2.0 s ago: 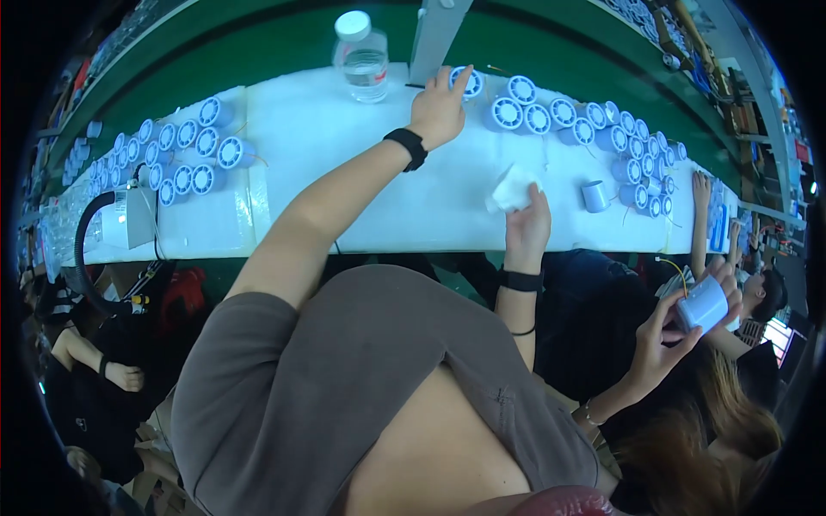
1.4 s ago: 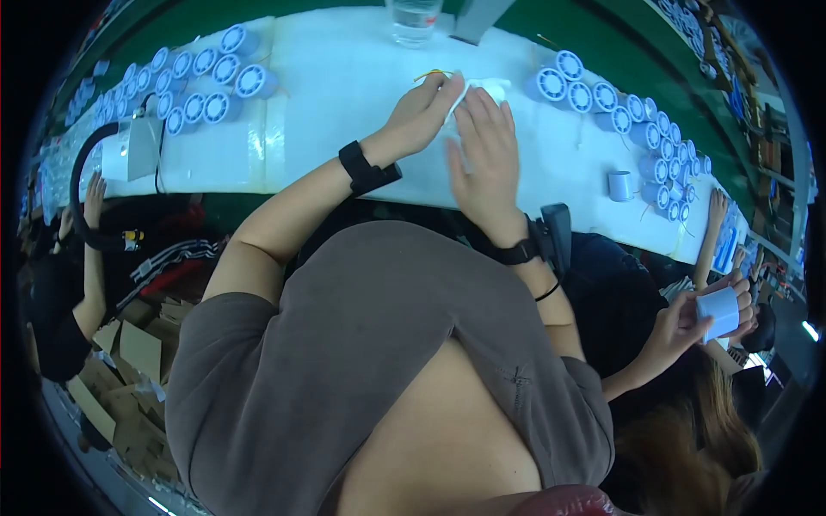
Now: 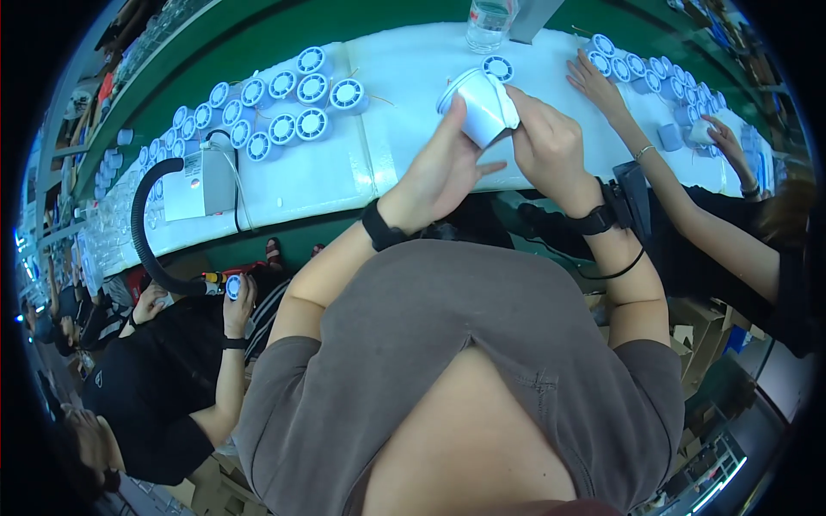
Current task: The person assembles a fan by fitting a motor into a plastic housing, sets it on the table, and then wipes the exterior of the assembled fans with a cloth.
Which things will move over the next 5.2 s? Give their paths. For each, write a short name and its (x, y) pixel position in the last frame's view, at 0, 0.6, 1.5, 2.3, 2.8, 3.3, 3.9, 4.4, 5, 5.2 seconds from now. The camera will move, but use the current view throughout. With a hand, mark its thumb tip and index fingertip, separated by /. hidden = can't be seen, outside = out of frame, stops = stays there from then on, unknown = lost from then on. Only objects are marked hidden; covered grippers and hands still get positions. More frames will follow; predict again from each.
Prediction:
white wiping cloth: (505, 103) (506, 84) (555, 116) (579, 105) (650, 156) (589, 103) (545, 107) (571, 107) (597, 98) (550, 106)
white cylindrical fan: (475, 106) (496, 97) (391, 69) (399, 71) stops
white cylindrical fan: (497, 70) (497, 70) (497, 70) (437, 62) (430, 66) stops
white cylindrical fan: (601, 46) (601, 46) (601, 46) (601, 46) (594, 47) (548, 118) (535, 112) (549, 107) (543, 92) (542, 115)
left hand: (465, 99)/(502, 112) (509, 122)/(479, 77) (402, 74)/(352, 80) (461, 73)/(439, 48) (605, 59)/(580, 36) (554, 133)/(546, 93) (544, 125)/(527, 73) (546, 88)/(541, 98) (508, 66)/(531, 87) (523, 77)/(544, 105)
right hand: (521, 110)/(506, 93) (519, 102)/(506, 69) (580, 106)/(555, 104) (603, 100)/(578, 93) (669, 160)/(655, 141) (587, 103)/(579, 88) (547, 124)/(538, 108) (590, 112)/(576, 102) (609, 103)/(585, 89) (580, 106)/(565, 82)

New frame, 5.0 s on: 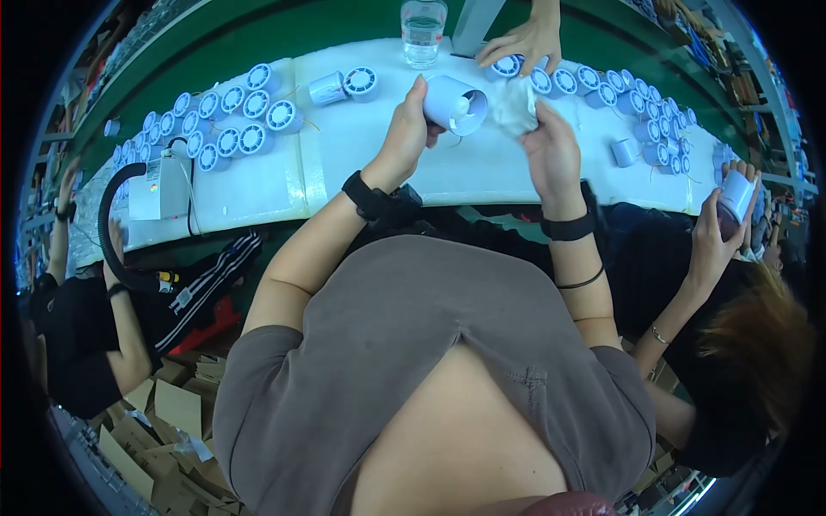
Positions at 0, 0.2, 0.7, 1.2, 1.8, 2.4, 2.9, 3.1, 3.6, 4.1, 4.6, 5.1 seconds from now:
white wiping cloth: (515, 107) (450, 118) (451, 128) (452, 137) (505, 146) (566, 141) (472, 123) (503, 105) (479, 104) (450, 105) (464, 120) (423, 140)
white cylindrical fan: (454, 104) (451, 128) (430, 120) (330, 52) (287, 76) stops
white cylindrical fan: (506, 64) (506, 64) (506, 64) (506, 64) (506, 64) (511, 78) (484, 105) (465, 110) (447, 123) (440, 131) (436, 125) (415, 113)
left hand: (420, 80)/(450, 101) (433, 90)/(462, 118) (408, 96)/(431, 115) (344, 61)/(316, 40) (468, 105)/(460, 72) (515, 96)/(506, 59) (489, 130)/(475, 67) (473, 128)/(459, 71) (422, 74)/(439, 93) (443, 87)/(452, 120) (408, 86)/(439, 111) (405, 89)/(415, 97)
right hand: (528, 112)/(502, 99) (483, 116)/(468, 92) (459, 115)/(443, 109) (462, 124)/(436, 134) (524, 140)/(499, 129) (572, 147)/(572, 131) (481, 135)/(473, 116) (514, 117)/(508, 106) (471, 125)/(462, 113) (471, 125)/(456, 100) (474, 124)/(459, 102) (440, 147)/(424, 111)

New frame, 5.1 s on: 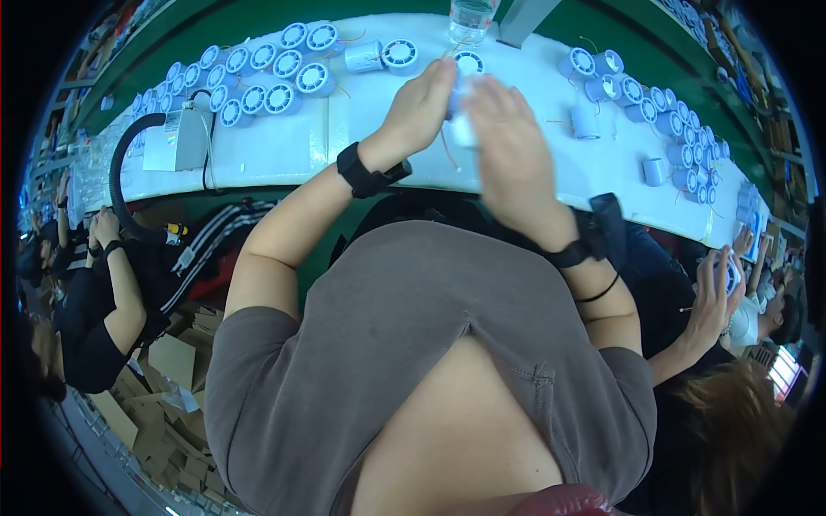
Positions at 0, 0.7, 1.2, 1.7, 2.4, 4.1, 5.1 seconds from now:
white wiping cloth: (463, 126) (528, 146) (590, 175) (634, 165) (564, 131) (496, 99) (516, 87)
white cylindrical fan: (457, 95) (376, 9) (357, 31) stops
white cylindrical fan: (585, 121) (585, 121) (585, 121) (581, 136) (526, 111) (483, 116) (485, 96)
left hand: (450, 69)/(458, 78) (387, 2)/outside (555, 125)/(559, 97) (584, 161)/(587, 127) (535, 145)/(532, 97) (497, 101)/(483, 94) (458, 60)/(480, 65)
right hand: (480, 137)/(469, 97) (545, 134)/(514, 124) (611, 174)/(600, 154) (632, 172)/(638, 163) (574, 112)/(567, 110) (495, 152)/(501, 99) (520, 108)/(496, 85)

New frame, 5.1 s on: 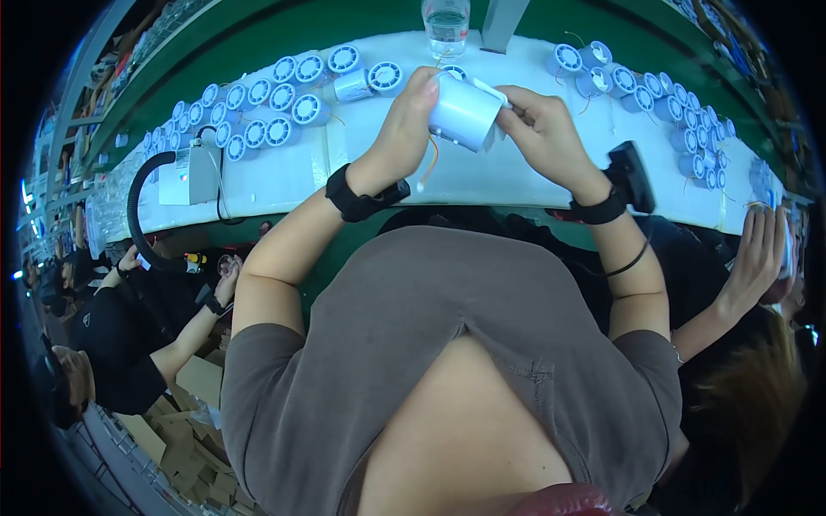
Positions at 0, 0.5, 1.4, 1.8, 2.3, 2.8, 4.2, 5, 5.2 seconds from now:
white wiping cloth: (493, 98) (553, 146) (624, 138) (575, 103) (547, 135) (524, 183) (511, 165) (587, 159) (586, 166)
white cylindrical fan: (463, 112) (375, 34) (376, 52) stops
white cylindrical fan: (565, 61) (565, 61) (569, 70) (563, 117) (507, 124) (470, 139) (396, 43) (415, 52) (415, 52)
left hand: (426, 83)/(454, 82) (389, 40)/(365, 18) (576, 93)/(563, 59) (565, 138)/(555, 96) (500, 85)/(510, 113) (436, 101)/(469, 117) (409, 50)/(391, 25) (482, 83)/(474, 57) (544, 76)/(538, 44)
right hand: (499, 119)/(473, 100) (570, 138)/(545, 122) (629, 136)/(629, 125) (572, 102)/(576, 99) (562, 125)/(567, 109) (570, 147)/(536, 136) (515, 151)/(492, 147) (606, 156)/(592, 139) (596, 165)/(586, 145)

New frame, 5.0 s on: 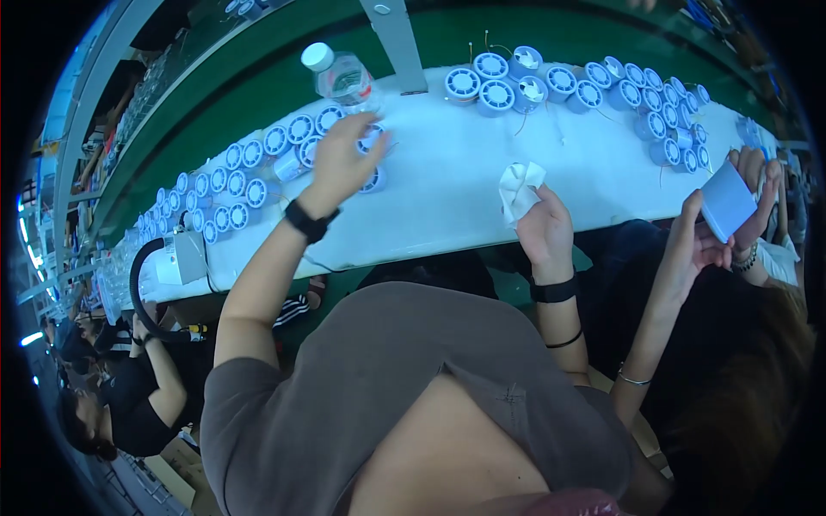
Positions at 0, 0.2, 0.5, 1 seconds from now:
white cylindrical fan: (462, 85) (459, 85) (448, 92) (374, 221)
left hand: (389, 142)/(377, 115) (466, 105)/(453, 72) (455, 114)/(442, 79) (388, 223)/(353, 173)
right hand: (539, 181)/(522, 164) (532, 193)/(518, 172) (546, 182)/(537, 160) (379, 203)/(379, 197)

